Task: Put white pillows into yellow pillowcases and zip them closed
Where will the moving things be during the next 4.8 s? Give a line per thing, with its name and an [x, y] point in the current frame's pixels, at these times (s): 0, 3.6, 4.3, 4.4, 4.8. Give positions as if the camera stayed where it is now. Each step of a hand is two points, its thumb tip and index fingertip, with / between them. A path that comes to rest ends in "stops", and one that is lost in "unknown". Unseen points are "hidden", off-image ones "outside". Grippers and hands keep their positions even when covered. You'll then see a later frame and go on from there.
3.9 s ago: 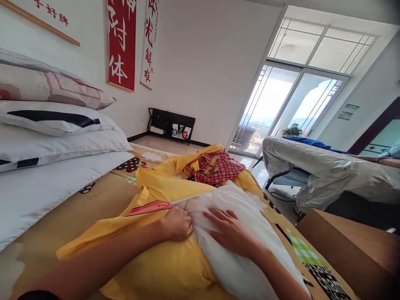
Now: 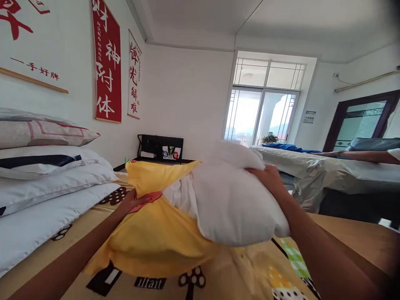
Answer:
white pillow: [231, 196] [178, 253] [166, 278] [167, 274] [181, 280]
left hand: [152, 198]/[152, 189] [143, 244]/[147, 226] [132, 281]/[140, 265] [126, 286]/[134, 268] [169, 277]/[175, 266]
right hand: [246, 169]/[248, 173] [214, 251]/[208, 229] [193, 262]/[194, 261] [202, 268]/[200, 265] [193, 250]/[188, 253]

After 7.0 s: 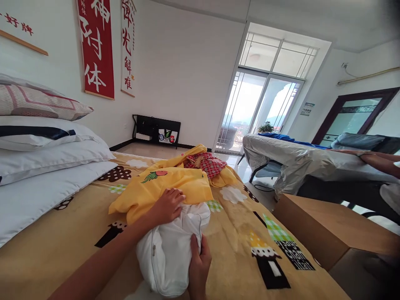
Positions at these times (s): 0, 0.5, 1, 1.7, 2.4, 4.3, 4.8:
white pillow: [172, 248] [174, 246] [159, 242] [135, 235] [138, 227] hidden [120, 258]
yellow pillowcase: [162, 188] [163, 191] [156, 181] [155, 173] [156, 179] [140, 178] [146, 190]
left hand: [181, 205]/[185, 201] [179, 191]/[181, 191] [170, 181]/[171, 178] [144, 184]/[149, 181] [158, 182]/[162, 181] [142, 199]/[140, 208] [166, 215]/[163, 220]
right hand: [194, 234]/[190, 231] [185, 237]/[188, 227] unknown

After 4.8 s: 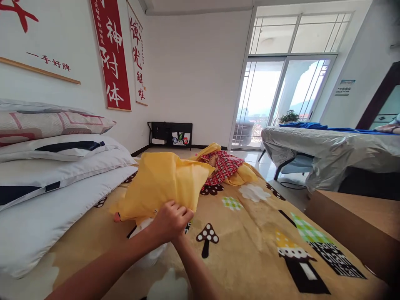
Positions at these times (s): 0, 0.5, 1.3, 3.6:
white pillow: [149, 246] [175, 251] [219, 261] [283, 236]
yellow pillowcase: [164, 185] [203, 201] [203, 202] [242, 171]
left hand: [184, 209]/[182, 214] [186, 235]/[190, 227] [162, 218]/[170, 200] [253, 193]/[260, 189]

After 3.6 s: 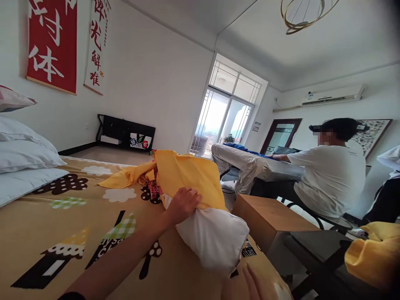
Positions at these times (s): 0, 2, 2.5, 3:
white pillow: [212, 235] [156, 219] [151, 215] [147, 211]
yellow pillowcase: [189, 179] [151, 185] [135, 155] [140, 173]
left hand: [195, 199]/[201, 196] [135, 205]/[141, 202] [132, 193]/[141, 188] [133, 186]/[139, 184]
right hand: [223, 261]/[242, 251] [152, 243]/[141, 232] unknown

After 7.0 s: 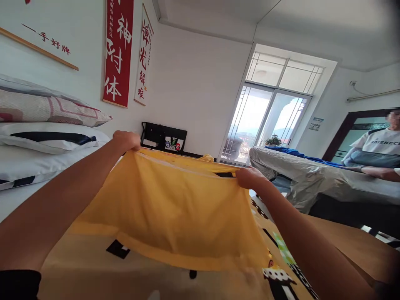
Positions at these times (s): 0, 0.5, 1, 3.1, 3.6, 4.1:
white pillow: hidden hidden hidden [184, 202] [189, 208] [176, 199]
yellow pillowcase: [178, 208] [175, 247] [176, 252] [169, 247] [169, 255] [180, 241]

